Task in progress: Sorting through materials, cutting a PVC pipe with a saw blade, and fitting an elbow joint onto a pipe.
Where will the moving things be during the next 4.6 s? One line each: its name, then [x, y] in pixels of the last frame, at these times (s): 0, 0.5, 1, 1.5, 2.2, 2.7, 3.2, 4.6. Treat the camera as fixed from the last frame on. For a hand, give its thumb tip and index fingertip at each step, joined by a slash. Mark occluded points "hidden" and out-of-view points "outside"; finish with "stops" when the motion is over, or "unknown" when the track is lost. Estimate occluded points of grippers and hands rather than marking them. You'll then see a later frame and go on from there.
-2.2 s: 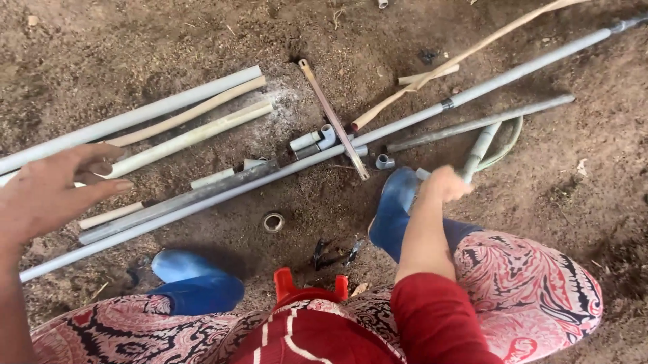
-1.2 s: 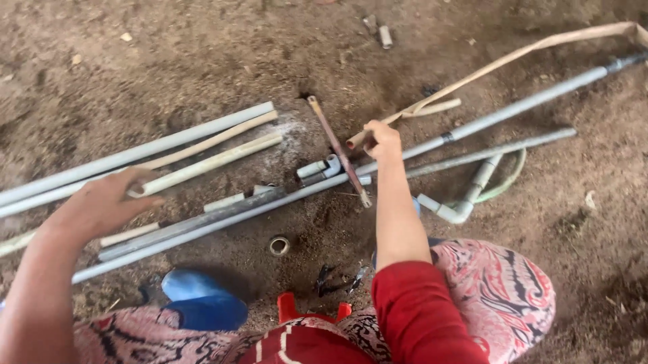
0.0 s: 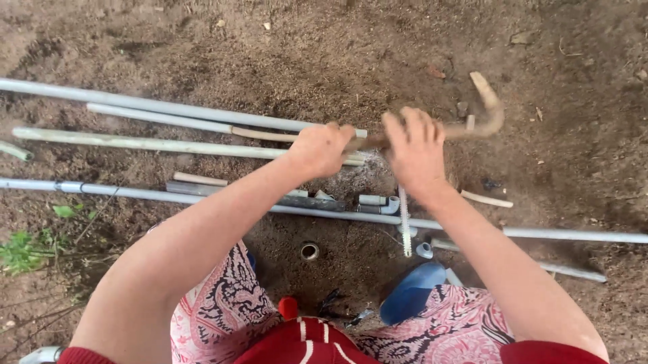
tan flexible hose with red lining: [481, 128] [460, 161] [455, 152] [457, 160] [455, 151] [459, 140] [457, 141] [451, 140]
left hand: [344, 146]/[345, 130] [372, 152]/[383, 142] [400, 159]/[382, 130] [400, 154]/[391, 129] [396, 155]/[391, 129] [384, 132]/[373, 105] [393, 154]/[383, 124] [391, 147]/[383, 124]
right hand: [389, 139]/[390, 110] [374, 160]/[378, 149] [378, 153]/[386, 140] [388, 146]/[390, 143] [390, 150]/[393, 141] [382, 149]/[386, 127] [384, 155]/[387, 136] [384, 146]/[392, 143]

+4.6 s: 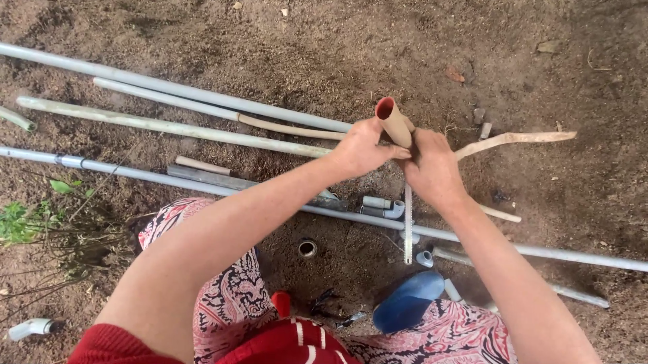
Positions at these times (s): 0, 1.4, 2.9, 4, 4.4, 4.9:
tan flexible hose with red lining: [468, 151] [490, 203] [486, 209] [497, 188] [494, 196] [485, 197]
dirty pale green PVC pipe: [192, 131] [192, 131] [192, 131] [194, 146] [199, 144] [205, 150]
left hand: [409, 154]/[403, 130] outside outside [268, 176]/[272, 158] [270, 170]/[272, 161] [275, 152]/[274, 147]
right hand: [401, 152]/[410, 150] [391, 192]/[394, 171] [391, 204]/[396, 185] [397, 211]/[399, 190] [398, 218]/[400, 201] [398, 208]/[404, 193]

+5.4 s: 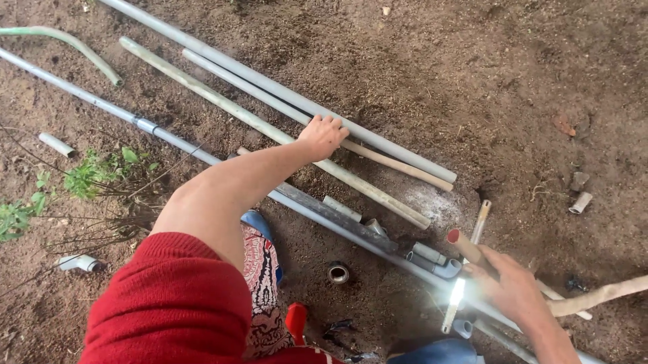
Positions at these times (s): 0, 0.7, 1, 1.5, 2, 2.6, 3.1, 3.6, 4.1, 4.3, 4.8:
tan flexible hose with red lining: [597, 296] [617, 285] [632, 296] outside outside [596, 359] outside outside outside outside outside
light grey PVC pipe: [263, 83] [257, 71] [278, 85] [265, 127] [291, 242] [302, 252] [299, 238] [314, 259] [275, 186] [242, 149] [262, 106]
left hand: [335, 141]/[336, 133] [348, 132]/[350, 117] [340, 130]/[349, 115] [325, 166]/[333, 148] [404, 267]/[408, 241] [418, 261]/[423, 235] [417, 261]/[422, 234] [440, 278]/[450, 244] [407, 240]/[418, 220] [392, 197]/[404, 180] [391, 201]/[399, 185]
right hand: [462, 265]/[475, 244] [457, 258]/[466, 240] [470, 257]/[478, 237] [494, 270]/[502, 224] [478, 295]/[472, 261] [475, 285]/[475, 269] [476, 290]/[477, 273] [493, 295]/[481, 278] [537, 309]/[538, 292] [546, 310]/[547, 290] [532, 295]/[533, 283]

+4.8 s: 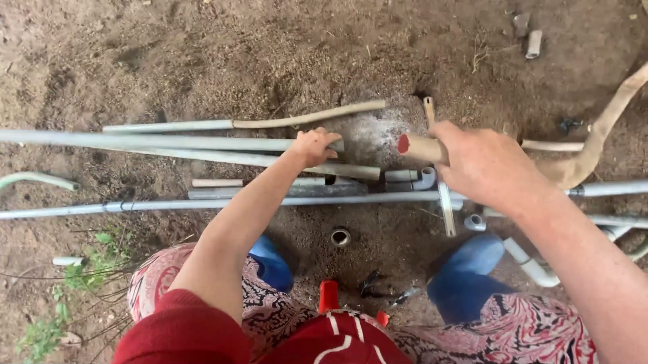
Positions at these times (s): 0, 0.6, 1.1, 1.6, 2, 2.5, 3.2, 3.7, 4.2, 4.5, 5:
tan flexible hose with red lining: [582, 165] [550, 185] [548, 156] [589, 160] [598, 172] [577, 185] [591, 222] [579, 228] [581, 228] [578, 229] [566, 227]
dirty pale green PVC pipe: [223, 157] [223, 157] [223, 157] [211, 150] [217, 141] [214, 158] [196, 168] [191, 184] stops
left hand: [337, 155]/[340, 137] [288, 124]/[285, 113] [267, 124]/[267, 120] [360, 168]/[357, 146] [341, 144]/[343, 123] [351, 156]/[352, 132] [324, 154]/[328, 135] [326, 178]/[328, 151] [330, 181]/[332, 150] [335, 184]/[338, 154] [345, 186]/[347, 148]
right hand: [449, 160]/[447, 149] [431, 176]/[430, 161] [430, 170]/[427, 146] [446, 168]/[441, 144] [445, 173]/[445, 146] [421, 169]/[432, 146] [385, 180]/[397, 148] [377, 180]/[383, 157] [377, 182]/[385, 165] [373, 188]/[388, 174] [376, 190]/[397, 177]

